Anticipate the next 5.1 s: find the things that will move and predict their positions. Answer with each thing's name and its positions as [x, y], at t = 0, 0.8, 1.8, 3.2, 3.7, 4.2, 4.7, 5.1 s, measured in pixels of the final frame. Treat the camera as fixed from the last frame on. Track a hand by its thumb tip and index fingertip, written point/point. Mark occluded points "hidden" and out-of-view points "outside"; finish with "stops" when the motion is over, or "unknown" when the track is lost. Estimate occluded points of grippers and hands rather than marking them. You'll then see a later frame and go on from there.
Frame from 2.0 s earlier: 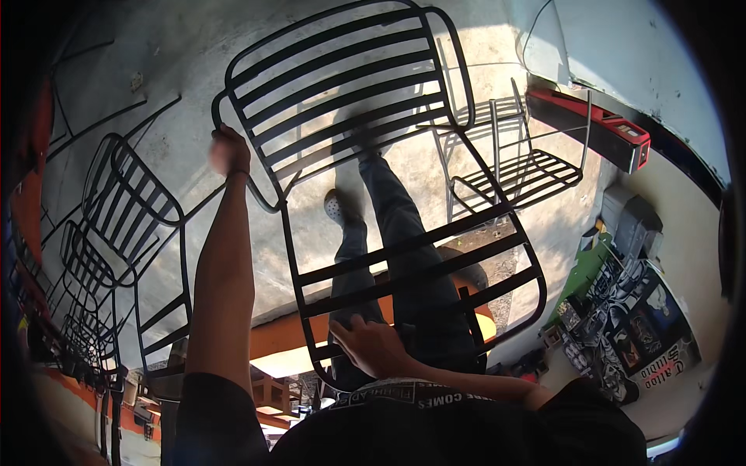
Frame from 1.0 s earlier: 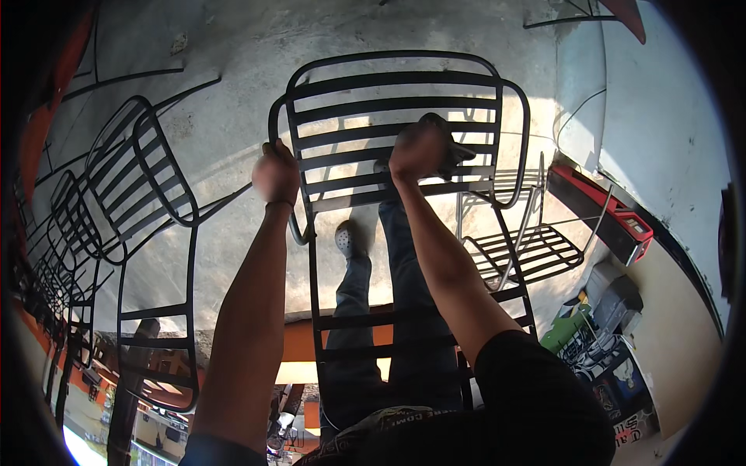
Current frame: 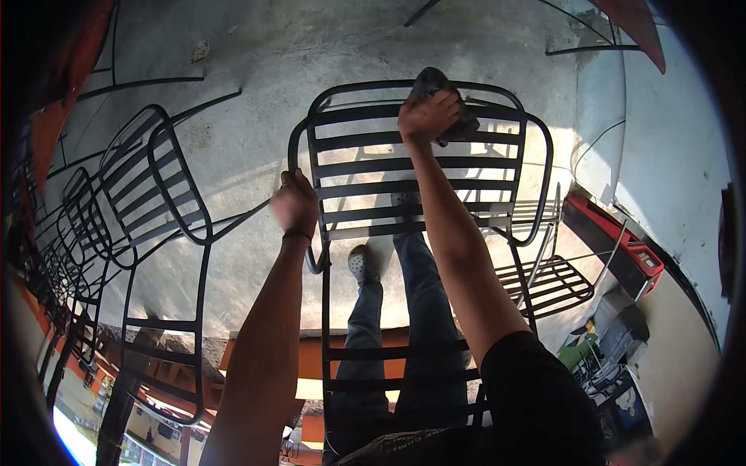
black slatted metal chair: [417, 227] [418, 229] [430, 303] [450, 308] [433, 302] [417, 269] [416, 253] [497, 359]
dark cleaning cloth: [445, 103] [486, 108] [532, 373] [510, 335] [496, 350] [500, 410] [459, 404] [451, 376]
left hand: [300, 171]/[297, 183] [298, 163]/[293, 175] [321, 363]/[299, 342] [303, 348]/[305, 352] [264, 324]/[264, 332] [283, 323]/[284, 337] [262, 322]/[266, 333] [412, 430]/[402, 436]
right hand: [411, 98]/[437, 94] [466, 120]/[483, 102] [542, 377]/[551, 367] [528, 335]/[525, 324] [511, 354]/[513, 337] [522, 414]/[514, 408] [475, 407]/[474, 401] [477, 363]/[470, 361]

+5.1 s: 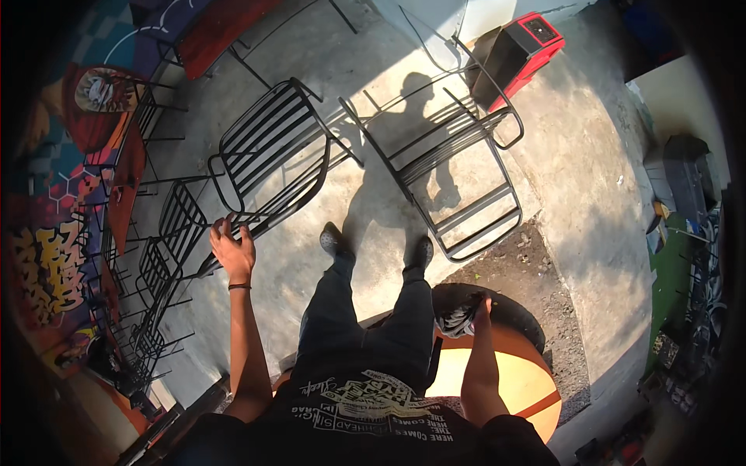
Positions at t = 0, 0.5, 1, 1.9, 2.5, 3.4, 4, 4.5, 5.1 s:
black slatted metal chair: [270, 165] [290, 151] [266, 154] [259, 155] [254, 152] [277, 169] [270, 171] [275, 166] [275, 166]
black slatted metal chair: [449, 157] [449, 157] [446, 161] [447, 164] [447, 164] [436, 94] [376, 46] [377, 20] [390, 25]
dark cleaning cloth: [458, 318] [470, 303] [454, 274] [457, 276] [448, 279] [446, 279] [448, 208] [403, 130] [447, 22]
left hand: [227, 230]/[213, 224] [211, 228]/[216, 220] [197, 206]/[201, 200] [169, 208]/[174, 207] [181, 217]/[187, 220] [281, 215]/[281, 220] [304, 207]/[303, 209] [377, 120]/[371, 117] [359, 123]/[356, 126]
right hand: [483, 290]/[474, 292] [477, 285]/[476, 287] [465, 295]/[462, 300] [463, 270]/[466, 277] [455, 269]/[460, 274] [455, 257]/[454, 257] [425, 187]/[433, 195] [395, 124]/[412, 130] outside/[435, 7]

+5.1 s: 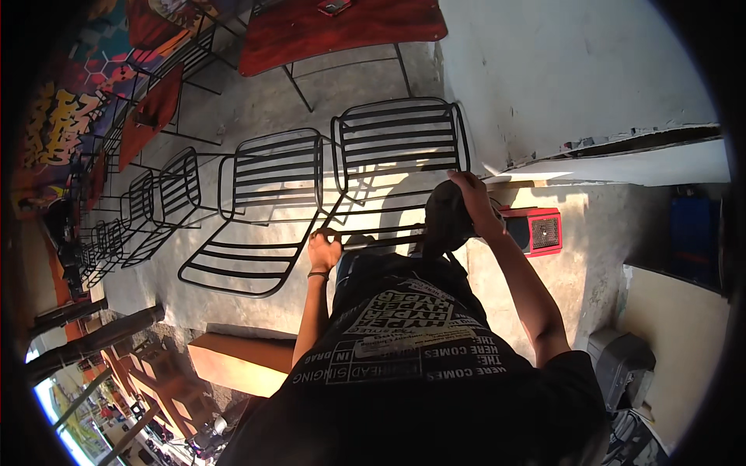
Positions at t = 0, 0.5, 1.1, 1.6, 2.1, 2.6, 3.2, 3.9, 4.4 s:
black slatted metal chair: [402, 186] [391, 180] [377, 177] [377, 179] [383, 180] [384, 181] [384, 176] [394, 181] [406, 182]
dark cleaning cloth: [446, 218] [449, 223] [359, 223] [379, 232] [329, 195] [359, 222] [343, 192] [374, 235] [492, 214]
left hand: [337, 238]/[335, 235] [347, 239]/[346, 241] [358, 219]/[367, 210] [374, 246]/[387, 218] [332, 208]/[330, 194] [353, 230]/[355, 215] [349, 206]/[345, 194] [344, 246]/[346, 233] [318, 222]/[323, 228]
right hand: [452, 183]/[452, 190] [437, 230]/[450, 208] [351, 221]/[353, 211] [424, 214]/[425, 214] [448, 216]/[449, 219] [451, 216]/[449, 219] [440, 217]/[447, 213] [403, 248]/[382, 232] [504, 224]/[498, 207]

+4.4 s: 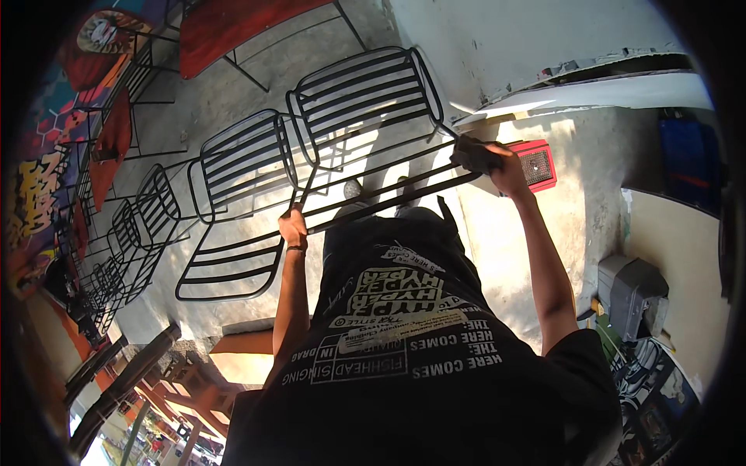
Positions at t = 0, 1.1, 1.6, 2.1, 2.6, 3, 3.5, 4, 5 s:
black slatted metal chair: [373, 140] [328, 162] [322, 161] [331, 161] [328, 164] [323, 165] [317, 169] [331, 160] [361, 146]
dark cleaning cloth: [473, 156] [318, 209] [321, 203] [318, 207] [315, 206] [313, 204] [290, 222] [353, 195] [446, 166]
left hand: [294, 203]/[301, 207] [284, 272]/[280, 263] [194, 280]/[186, 286] [191, 279]/[193, 280] [186, 281]/[189, 282] [189, 281]/[193, 282] [200, 265]/[189, 277] [213, 258]/[211, 267] [325, 206]/[321, 200]
right hand: [488, 164]/[478, 147] [324, 222]/[321, 198] [321, 208]/[330, 188] [321, 213]/[330, 193] [319, 211]/[325, 193] [318, 212]/[323, 192] [308, 242]/[291, 219] [367, 211]/[359, 183] [456, 175]/[458, 156]

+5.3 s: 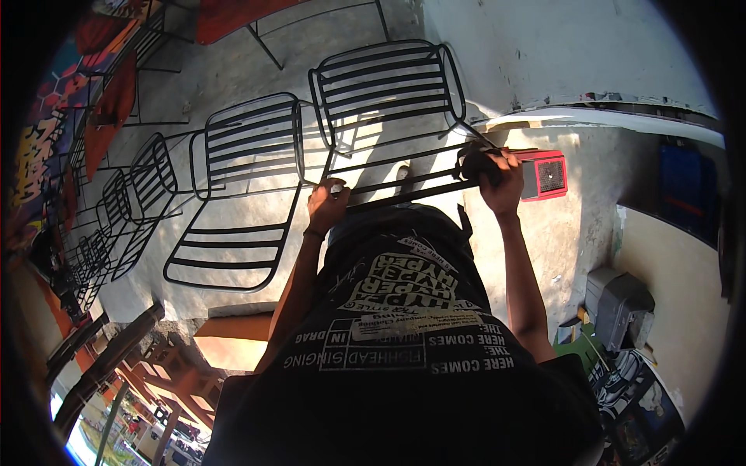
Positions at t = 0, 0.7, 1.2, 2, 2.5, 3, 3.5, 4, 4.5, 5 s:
black slatted metal chair: [392, 130] [390, 130] [387, 131] [386, 130] [386, 131] [386, 129] [383, 131] [373, 135] stops
dark cleaning cloth: [479, 164] [479, 163] [476, 161] [402, 186] [500, 157] [487, 155] [383, 181] [335, 177] [350, 181] [357, 181]
left hand: [347, 190]/[342, 185] [350, 190]/[347, 188] [351, 190]/[348, 189] [351, 189]/[349, 189] [351, 188]/[349, 187] [351, 186]/[349, 185] [349, 180]/[344, 174] [343, 182]/[344, 168] [352, 193]/[348, 168] [356, 194]/[355, 169]
right hand: [481, 173]/[490, 155] [483, 170]/[491, 153] [483, 168]/[491, 153] [416, 199]/[411, 178] [512, 170]/[516, 152] [489, 157]/[497, 141] [387, 182]/[391, 173] [343, 182]/[347, 167] [430, 161]/[429, 163] [436, 164]/[437, 162]

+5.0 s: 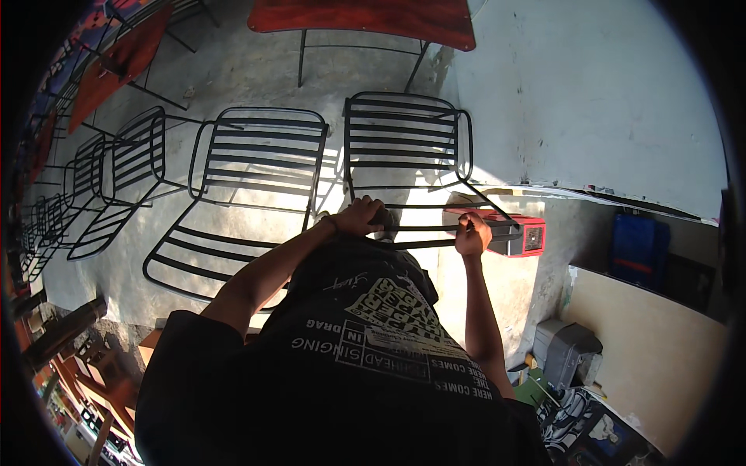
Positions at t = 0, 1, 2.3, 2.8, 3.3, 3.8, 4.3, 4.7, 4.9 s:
black slatted metal chair: [408, 182] [438, 186] [429, 180] [426, 181] [412, 180] stops
dark cleaning cloth: [384, 219] [448, 213] [432, 214] [392, 194] [390, 214] [354, 214] [402, 226] [462, 223] [384, 229]
left hand: [381, 231]/[382, 207] [443, 225]/[446, 214] [436, 221]/[425, 201] [377, 180]/[371, 178] [372, 244]/[372, 235] [353, 218]/[352, 223] [334, 246]/[327, 247] stops
right hand: [464, 218]/[463, 216] [467, 215]/[470, 212] [484, 212]/[487, 209] [393, 199]/[404, 174] [387, 224]/[400, 201] [351, 224]/[353, 211] [404, 216]/[405, 209] [452, 206]/[454, 204] [374, 213]/[375, 211]

